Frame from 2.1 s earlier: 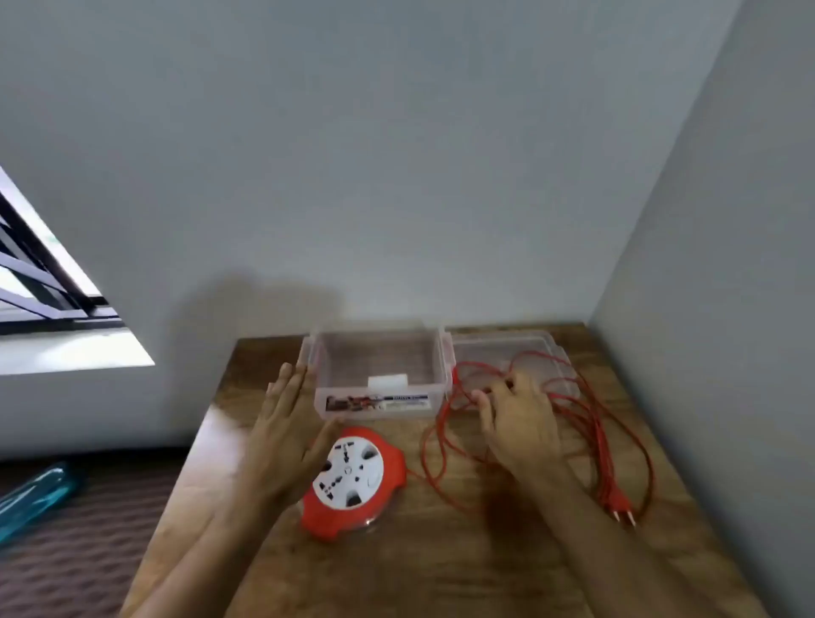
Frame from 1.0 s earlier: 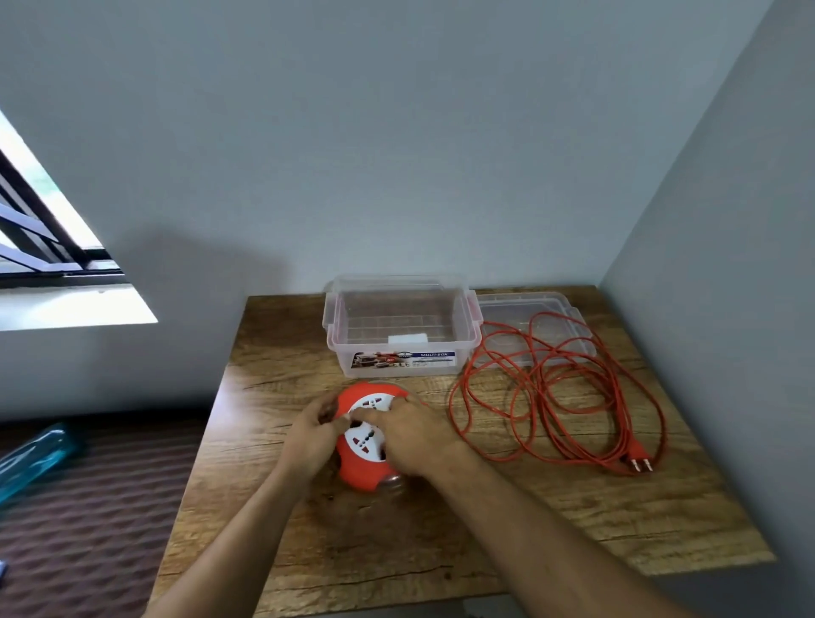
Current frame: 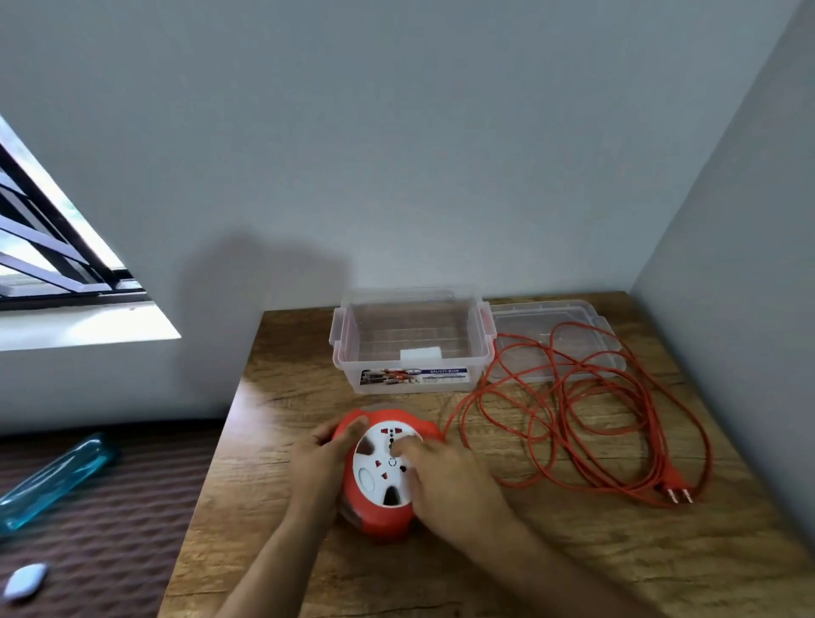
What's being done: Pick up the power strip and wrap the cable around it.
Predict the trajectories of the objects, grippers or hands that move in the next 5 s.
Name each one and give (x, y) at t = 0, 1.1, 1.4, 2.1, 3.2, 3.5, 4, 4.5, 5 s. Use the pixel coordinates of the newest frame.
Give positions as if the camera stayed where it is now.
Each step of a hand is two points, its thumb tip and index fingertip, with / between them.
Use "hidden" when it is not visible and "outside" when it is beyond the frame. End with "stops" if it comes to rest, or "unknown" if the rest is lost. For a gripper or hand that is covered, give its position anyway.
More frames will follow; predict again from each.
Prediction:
round orange and white power strip reel with cable: (387, 469) (392, 454) (396, 461) (410, 449) (400, 450) (399, 450) (394, 448) (379, 445) (428, 411)
left hand: (366, 421)/(361, 418) (376, 403)/(368, 400) (373, 405)/(365, 404) (391, 393)/(382, 387) (378, 388)/(373, 388) (383, 388)/(376, 387) (393, 394)/(383, 390) (407, 379)/(400, 376) (443, 347)/(436, 346)
right hand: (406, 475)/(390, 444) (379, 443)/(406, 420) (419, 486)/(384, 464) (379, 436)/(414, 410) (419, 486)/(376, 463) (403, 485)/(369, 449) (399, 438)/(420, 425) (425, 465)/(386, 449) (454, 423)/(407, 423)

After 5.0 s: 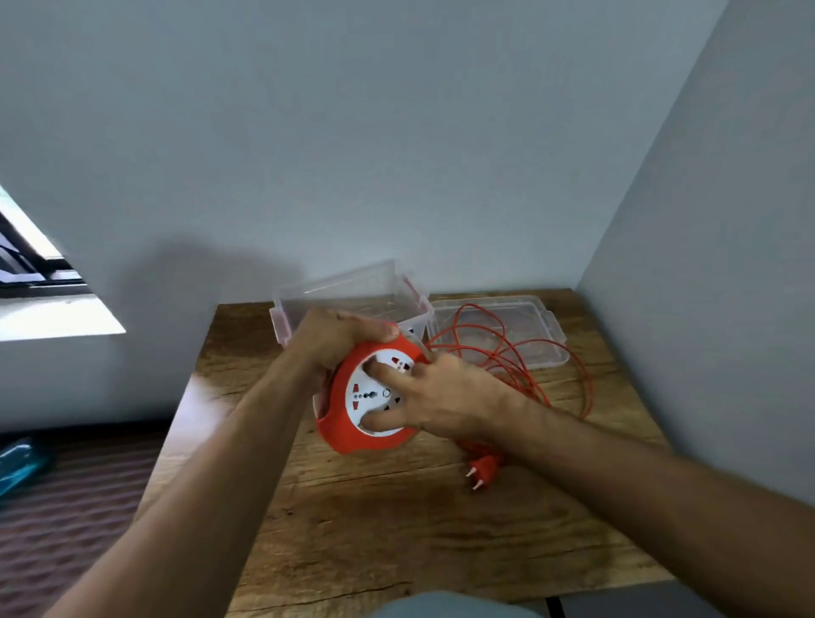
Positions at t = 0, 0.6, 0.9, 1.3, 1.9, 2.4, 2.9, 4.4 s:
round orange and white power strip reel with cable: (378, 394) (416, 341) (405, 346) (386, 358) (402, 343) (377, 364) (398, 344) (408, 362)
left hand: (397, 335)/(390, 335) (409, 285)/(400, 282) (393, 290)/(386, 292) (394, 295)/(384, 297) (396, 291)/(382, 288) (383, 306)/(376, 306) (395, 293)/(384, 289) (399, 313)/(388, 313)
right hand: (406, 408)/(361, 409) (420, 333)/(437, 311) (421, 396)/(391, 365) (406, 380)/(370, 344) (407, 336)/(403, 349) (427, 373)/(369, 377) (383, 357)/(396, 309) (418, 348)/(426, 347)

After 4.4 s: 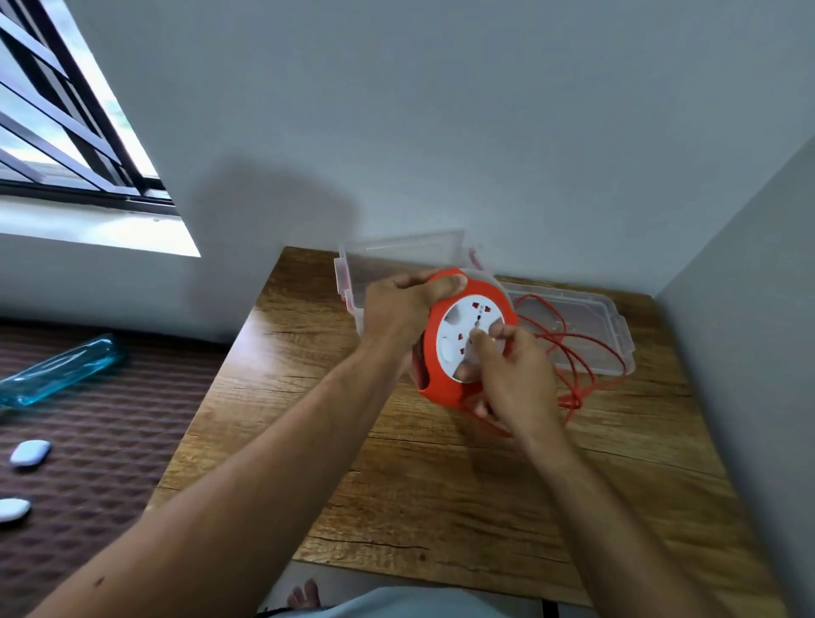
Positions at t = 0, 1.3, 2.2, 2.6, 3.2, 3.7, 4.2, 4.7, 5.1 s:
round orange and white power strip reel with cable: (467, 338) (486, 322) (479, 330) (462, 346) (469, 341) (476, 330) (464, 345) (487, 324) (478, 338)
left hand: (469, 285)/(457, 283) (469, 264)/(458, 272) (496, 276)/(479, 267) (465, 289)/(454, 290) (485, 283)/(470, 284) (469, 275)/(459, 275) (489, 284)/(469, 288) (492, 274)/(476, 260) (480, 295)/(468, 287)
right hand: (482, 326)/(488, 326) (485, 326)/(484, 305) (487, 306)/(480, 332) (501, 374)/(456, 343) (473, 365)/(459, 315) (510, 325)/(511, 301) (492, 367)/(453, 353) (486, 302)/(498, 316) (478, 339)/(476, 315)

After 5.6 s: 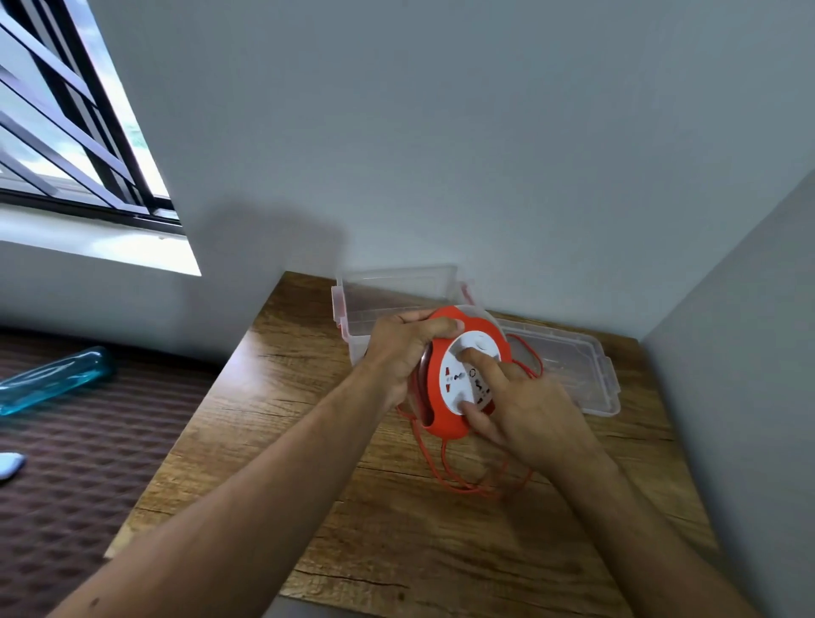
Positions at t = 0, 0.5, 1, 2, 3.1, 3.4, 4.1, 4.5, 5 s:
round orange and white power strip reel with cable: (465, 372) (472, 381) (467, 389) (461, 358) (460, 380) (460, 378) (464, 368) (454, 386) (445, 382)
left hand: (465, 333)/(462, 327) (466, 341)/(466, 329) (456, 355)/(457, 338) (452, 317)/(456, 312) (465, 331)/(460, 332) (465, 331)/(460, 332) (452, 322)/(451, 323) (456, 330)/(462, 340) (448, 329)/(455, 335)
right hand: (460, 401)/(461, 349) (474, 361)/(489, 365) (543, 371)/(527, 359) (467, 385)/(448, 337) (498, 409)/(448, 387) (485, 411)/(444, 384) (486, 377)/(489, 344) (486, 413)/(437, 393) (467, 418)/(430, 388)

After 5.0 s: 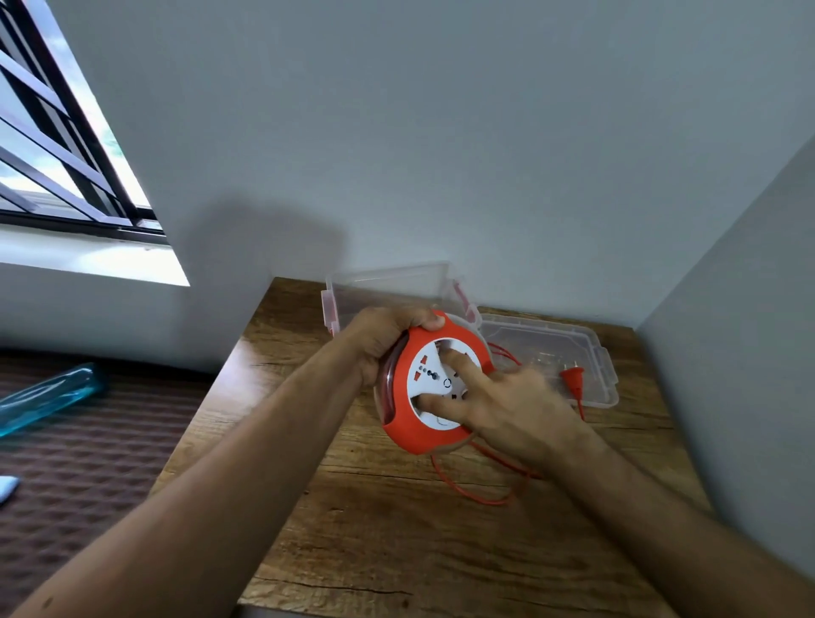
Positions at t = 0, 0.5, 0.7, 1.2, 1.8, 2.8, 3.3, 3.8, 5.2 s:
round orange and white power strip reel with cable: (439, 384) (442, 367) (440, 360) (433, 379) (436, 369) (450, 365) (453, 384) (448, 365) (426, 368)
left hand: (440, 329)/(447, 335) (435, 319)/(436, 315) (420, 311)/(426, 314) (411, 325)/(427, 328) (423, 320)/(429, 320) (432, 315)/(435, 318) (456, 329)/(451, 330) (425, 316)/(435, 313) (410, 319)/(414, 325)
right hand: (464, 419)/(424, 390) (443, 383)/(466, 364) (484, 411)/(464, 386) (529, 377)/(519, 365) (434, 386)/(426, 336) (467, 400)/(448, 360) (453, 415)/(439, 356) (463, 366)/(471, 338) (463, 383)/(459, 355)

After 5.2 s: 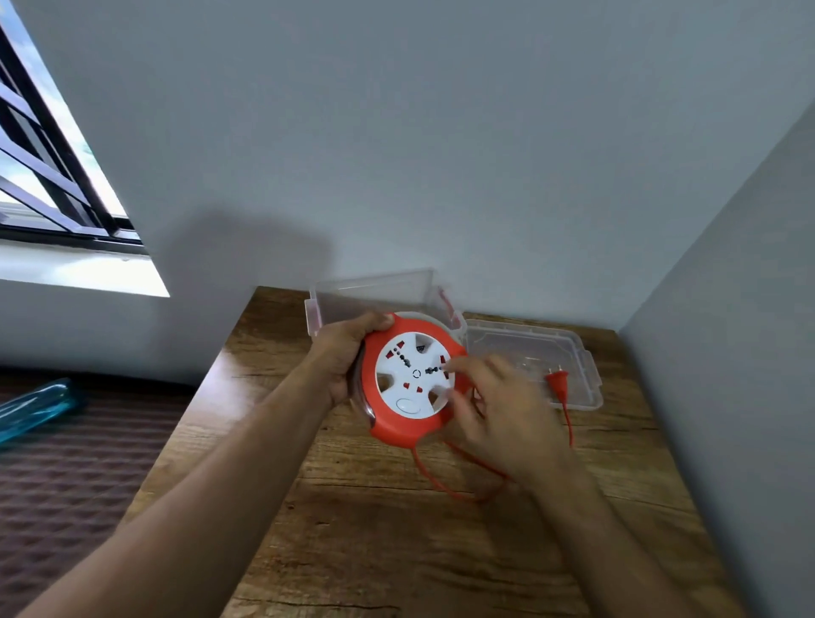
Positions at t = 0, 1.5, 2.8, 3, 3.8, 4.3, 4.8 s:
round orange and white power strip reel with cable: (411, 377) (423, 393) (395, 404) (390, 412) (379, 398) (373, 404) (391, 381)
left hand: (395, 328)/(398, 334) (406, 340)/(410, 339) (382, 345)/(393, 349) (382, 357)/(389, 354) (361, 345)/(374, 346) (354, 347)/(365, 351) (372, 333)/(375, 333)
right hand: (447, 391)/(444, 363) (450, 440)/(424, 392) (483, 365)/(461, 353) (459, 395)/(438, 411) (495, 389)/(497, 380) (539, 379)/(523, 387) (431, 390)/(428, 362)

